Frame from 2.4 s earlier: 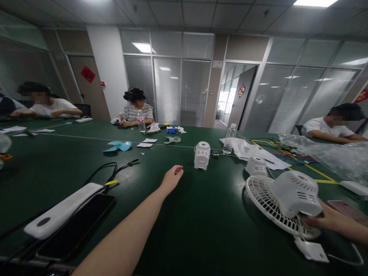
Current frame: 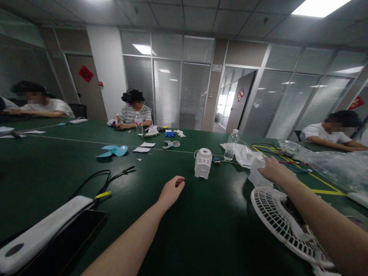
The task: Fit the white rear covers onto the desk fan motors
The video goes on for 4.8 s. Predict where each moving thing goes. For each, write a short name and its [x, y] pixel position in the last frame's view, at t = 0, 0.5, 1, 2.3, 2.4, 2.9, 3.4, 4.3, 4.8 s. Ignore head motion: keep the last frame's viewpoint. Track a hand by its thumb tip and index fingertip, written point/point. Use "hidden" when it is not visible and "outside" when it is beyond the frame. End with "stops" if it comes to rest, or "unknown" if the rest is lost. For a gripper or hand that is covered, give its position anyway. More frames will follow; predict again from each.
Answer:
white desk fan grille with motor: [289, 223] [264, 223] [240, 224] [204, 203] [204, 202] [204, 203] [203, 203] [205, 211] [206, 212]
white vented rear motor cover: [203, 161] [203, 161] [203, 161] [203, 161] [203, 160] [220, 153] [219, 175] [207, 184] [207, 185]
left hand: [184, 182]/[185, 179] [185, 182]/[186, 180] [188, 184]/[189, 180] [188, 183]/[191, 177] [188, 183]/[190, 177] [188, 183]/[191, 177] [188, 184]/[190, 178] [204, 202]/[197, 173] [204, 204]/[198, 174]

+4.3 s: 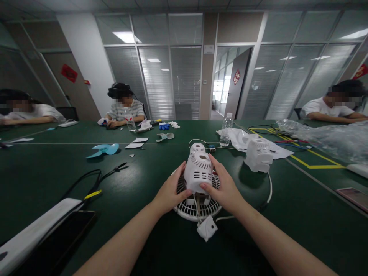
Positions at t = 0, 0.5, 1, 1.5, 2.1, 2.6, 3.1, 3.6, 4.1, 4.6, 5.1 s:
left hand: [193, 191]/[185, 162] [193, 193]/[187, 163] [194, 195]/[186, 161] [195, 195]/[185, 160] [194, 195]/[185, 162] [195, 195]/[186, 161] [194, 196]/[185, 162] [194, 197]/[185, 162] [198, 210]/[188, 161] [198, 207]/[182, 160] [197, 201]/[180, 158]
right hand: [202, 182]/[209, 155] [201, 186]/[208, 156] [200, 189]/[205, 158] [199, 190]/[204, 159] [199, 190]/[206, 158] [199, 190]/[205, 158] [199, 189]/[206, 157] [198, 190]/[206, 158] [198, 192]/[204, 160] [198, 191]/[203, 161] [198, 191]/[204, 158]

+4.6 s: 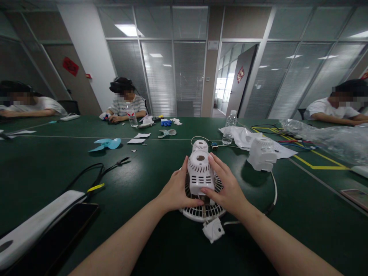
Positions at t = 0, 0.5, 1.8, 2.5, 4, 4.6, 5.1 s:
left hand: [202, 203]/[186, 155] [201, 197]/[184, 154] [200, 196]/[193, 161] [198, 194]/[192, 159] [194, 195]/[191, 162] [195, 194]/[192, 162] [196, 195]/[196, 164]
right hand: [203, 187]/[208, 157] [203, 188]/[210, 154] [204, 190]/[213, 156] [204, 194]/[212, 156] [204, 198]/[211, 155] [209, 198]/[212, 154] [207, 195]/[213, 153]

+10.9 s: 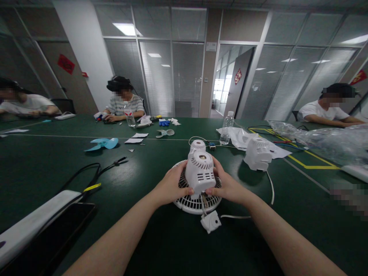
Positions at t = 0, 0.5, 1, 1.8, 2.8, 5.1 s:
left hand: [194, 190]/[190, 160] [194, 187]/[191, 159] [195, 186]/[191, 158] [193, 192]/[191, 161] [196, 198]/[192, 162] [190, 178]/[183, 155]
right hand: [205, 193]/[210, 155] [202, 194]/[212, 153] [201, 190]/[213, 152] [203, 196]/[210, 154] [210, 200]/[207, 160] [208, 198]/[210, 153]

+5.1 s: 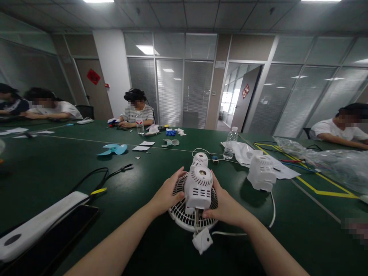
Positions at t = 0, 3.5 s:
white desk fan grille with motor: [194, 209] [292, 225]
left hand: [187, 193]/[183, 168] [171, 177]/[173, 174]

